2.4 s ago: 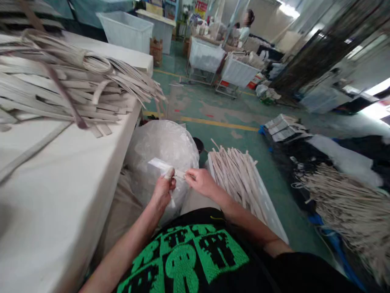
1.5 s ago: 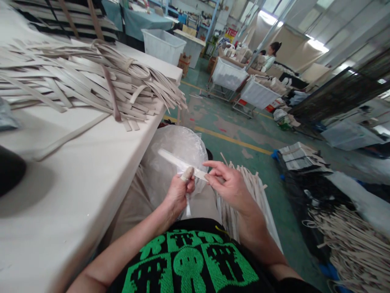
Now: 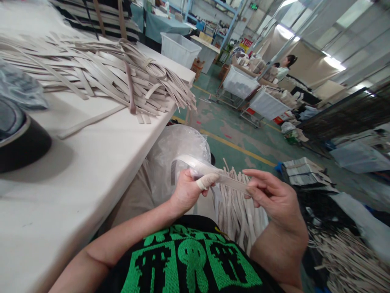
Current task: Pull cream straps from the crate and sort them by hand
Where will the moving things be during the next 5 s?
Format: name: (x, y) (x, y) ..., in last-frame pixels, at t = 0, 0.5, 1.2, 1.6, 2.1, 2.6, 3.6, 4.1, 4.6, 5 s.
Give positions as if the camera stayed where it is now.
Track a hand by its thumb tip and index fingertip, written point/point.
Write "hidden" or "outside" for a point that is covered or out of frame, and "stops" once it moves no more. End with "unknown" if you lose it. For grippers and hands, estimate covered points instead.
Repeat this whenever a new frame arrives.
cream strap: (224, 180) (222, 182) (215, 177) (232, 194) (208, 214) (204, 216) (201, 196) (243, 185) (282, 167) (270, 211)
translucent white plastic strip: (196, 173) (194, 171) (198, 181) (181, 181) (193, 184) (192, 193) (191, 183) (187, 173) (184, 190) (183, 192)
left hand: (220, 174)/(215, 184) (215, 170)/(210, 181) (214, 174)/(211, 192) (184, 154)/(191, 163) (202, 181)/(192, 189) (201, 194)/(196, 198) (200, 186)/(191, 187) (196, 174)/(192, 175) (195, 169)/(194, 176) (192, 171)/(195, 176)
right hand: (242, 185)/(237, 172) (272, 240)/(246, 209) (225, 182)/(214, 178) (294, 191)/(284, 191) (228, 164)/(220, 169) (210, 148)/(202, 151) (233, 159)/(219, 160) (302, 159)/(289, 158) (371, 165)/(346, 154) (312, 227)/(299, 222)

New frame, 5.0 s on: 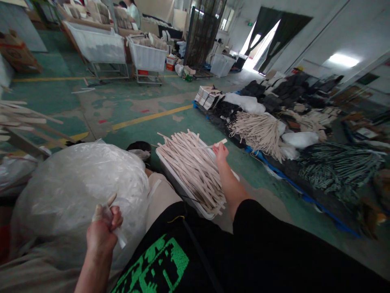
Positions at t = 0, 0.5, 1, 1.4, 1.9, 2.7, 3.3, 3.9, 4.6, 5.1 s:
translucent white plastic strip: (116, 228) (112, 219) (110, 205) (101, 191) (86, 199) (92, 204) (84, 204) (93, 205) (92, 200) (79, 202)
left hand: (103, 201)/(117, 197) (100, 200)/(106, 193) (117, 204)/(127, 213) (98, 203)/(114, 202) (106, 204)/(110, 205) (104, 204)/(110, 222) (81, 207)/(91, 201) (93, 216)/(115, 209) (101, 207)/(109, 206) (83, 208)/(99, 215)

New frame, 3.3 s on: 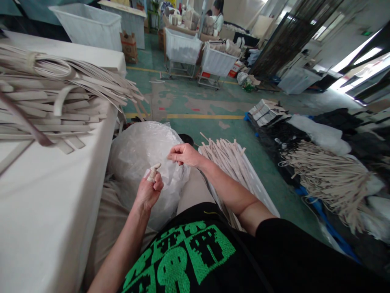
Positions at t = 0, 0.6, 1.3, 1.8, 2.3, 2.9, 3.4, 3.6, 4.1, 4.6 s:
cream strap: (61, 98) (61, 98) (61, 98) (61, 98) (61, 98) (61, 98) (61, 98) (61, 98) (61, 91) (75, 90)
translucent white plastic strip: (160, 168) (164, 172) (163, 167) (157, 165) (162, 164) (164, 165) (154, 166) (154, 166) (152, 164) (144, 165)
left hand: (159, 169)/(161, 167) (167, 179)/(173, 182) (170, 175)/(170, 177) (162, 170)/(164, 181) (172, 178)/(173, 178) (169, 176)/(168, 185) (160, 167)/(164, 173) (156, 168)/(162, 173) (155, 167)/(163, 173) unknown
right hand: (163, 159)/(169, 159) (154, 155)/(160, 157) (152, 154)/(160, 156) (148, 152)/(156, 154) (149, 150)/(155, 152) (153, 146)/(158, 149) (123, 126)/(122, 126) (103, 118)/(92, 110) (84, 99)/(70, 93) (78, 93)/(77, 96)

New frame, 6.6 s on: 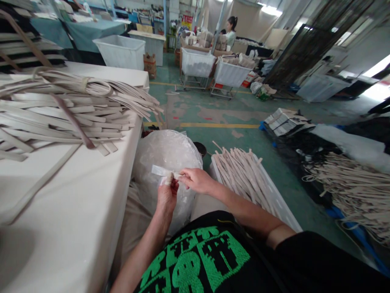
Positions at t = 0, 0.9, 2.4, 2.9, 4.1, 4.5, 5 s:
cream strap: (178, 177) (188, 177) (196, 181) (201, 183) (213, 220) (213, 215) (192, 178)
translucent white plastic strip: (162, 172) (168, 173) (182, 184) (183, 180) (191, 203) (188, 198) (184, 183)
left hand: (171, 171)/(168, 175) (182, 173)/(178, 178) (198, 180)/(191, 186) (200, 181)/(189, 188) (198, 199)/(194, 207) (197, 194)/(190, 205) (194, 182)/(192, 198)
right hand: (181, 177)/(181, 180) (196, 174)/(186, 163) (208, 187)/(195, 172) (207, 191)/(200, 189) (201, 158)/(195, 159) (208, 147)/(199, 151) (189, 180)/(185, 179)

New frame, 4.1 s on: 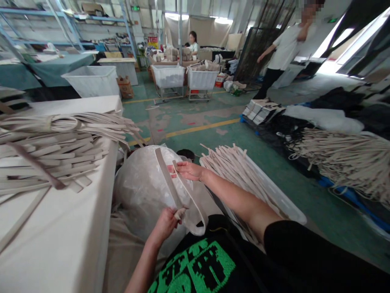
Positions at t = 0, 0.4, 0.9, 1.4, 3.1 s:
cream strap: (198, 228) (193, 224) (168, 192) (188, 196) (233, 180)
translucent white plastic strip: (180, 215) (174, 211) (165, 197) (178, 208) (186, 213)
left hand: (185, 209)/(185, 218) (181, 205)/(178, 218) (175, 194)/(176, 210) (195, 207)/(192, 213) (192, 211)/(195, 215)
right hand: (175, 169)/(172, 171) (176, 158)/(172, 162) (166, 194)/(165, 193) (185, 178)/(179, 180) (234, 178)/(232, 183)

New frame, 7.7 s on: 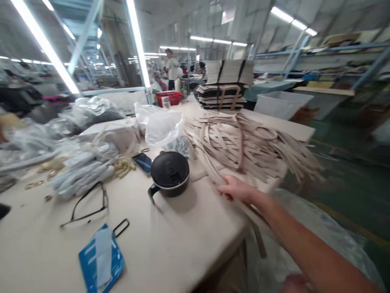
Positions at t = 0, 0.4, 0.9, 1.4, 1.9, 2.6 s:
bunch of cream straps: (218, 179) (268, 221) outside outside outside outside
right hand: (215, 191)/(216, 187) (275, 235)/(278, 237) outside outside outside outside

